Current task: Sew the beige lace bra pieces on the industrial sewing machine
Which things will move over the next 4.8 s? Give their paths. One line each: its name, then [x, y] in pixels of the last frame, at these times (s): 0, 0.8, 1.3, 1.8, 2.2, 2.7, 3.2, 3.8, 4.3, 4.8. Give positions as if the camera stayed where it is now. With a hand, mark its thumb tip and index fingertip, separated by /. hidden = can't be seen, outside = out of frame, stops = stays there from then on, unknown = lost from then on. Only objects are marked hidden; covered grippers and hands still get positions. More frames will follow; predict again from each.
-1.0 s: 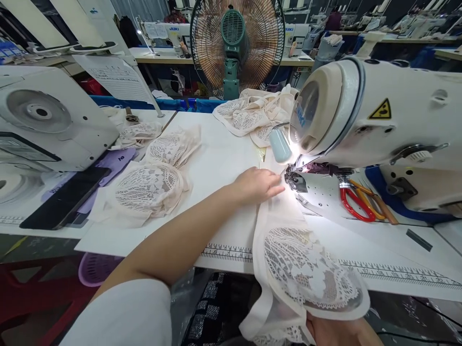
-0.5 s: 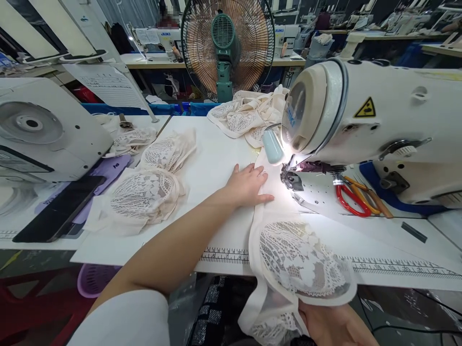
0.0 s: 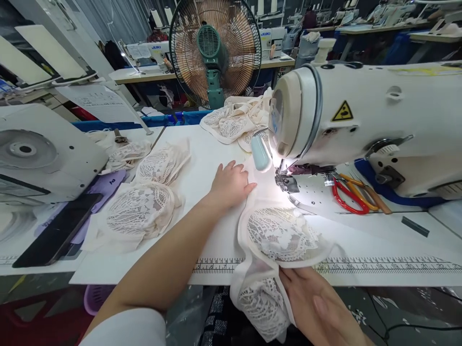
beige lace bra piece: [273, 252] [269, 237] [265, 233] [257, 244] [257, 257] [252, 239] [248, 224] [245, 210] [244, 205] [244, 212]
left hand: [255, 184]/[246, 183] [290, 207]/[280, 203] [283, 209]/[277, 193] [271, 223]/[281, 219] [283, 246]/[286, 231] [278, 234]/[286, 227] [275, 213]/[281, 210] [273, 194]/[276, 194] [271, 181]/[274, 182] [268, 199]/[269, 197]
right hand: [320, 297]/[282, 253] [290, 251]/[269, 217] [286, 245]/[267, 214] unknown

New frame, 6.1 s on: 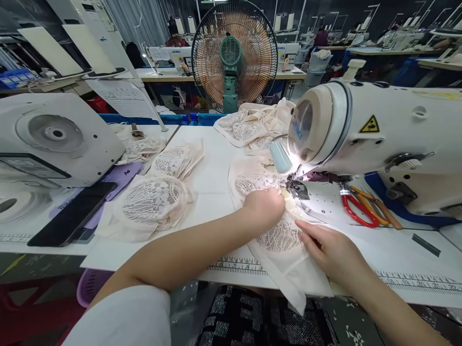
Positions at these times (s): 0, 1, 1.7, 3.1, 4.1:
beige lace bra piece: [273, 226] [272, 223] [274, 226] [274, 217] [270, 197]
left hand: [271, 212]/[276, 204] [283, 207]/[282, 210] [281, 208]/[277, 212] [275, 204]/[281, 206] [269, 217]/[263, 184]
right hand: [303, 233]/[291, 225] [303, 228]/[294, 222] [303, 225]/[295, 222] [305, 219]/[296, 218] [307, 224]/[289, 209]

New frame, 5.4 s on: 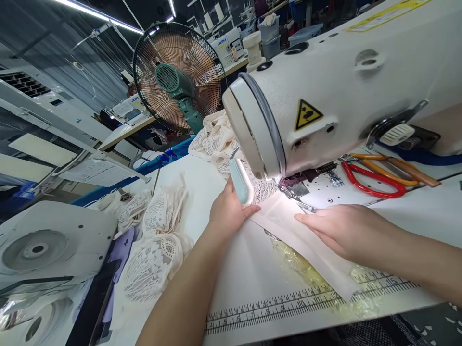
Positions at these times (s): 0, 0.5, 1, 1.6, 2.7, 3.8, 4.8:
beige lace bra piece: [266, 197] [265, 195] [261, 189] [253, 188] [242, 183] [242, 183] [234, 174]
left hand: [258, 205]/[246, 183] [256, 198]/[241, 178] [286, 215]/[284, 206] [332, 285]/[308, 263] [296, 245]/[298, 223] [287, 225]/[288, 211] [271, 205]/[270, 193]
right hand: [317, 226]/[302, 226] [317, 228]/[304, 228] [313, 234]/[319, 241] [354, 264]/[333, 254] [315, 232]/[302, 223] [314, 232]/[302, 220] [319, 243]/[306, 229]

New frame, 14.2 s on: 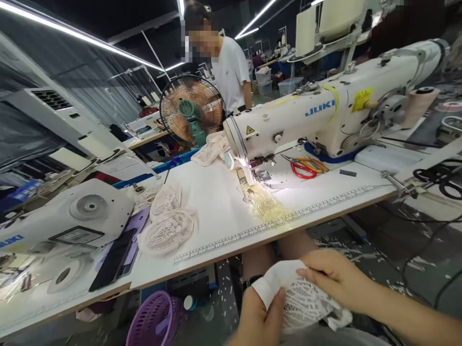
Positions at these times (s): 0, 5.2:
beige lace bra piece: [300, 296] [276, 223]
left hand: [279, 290]/[274, 272] [261, 199]/[261, 195]

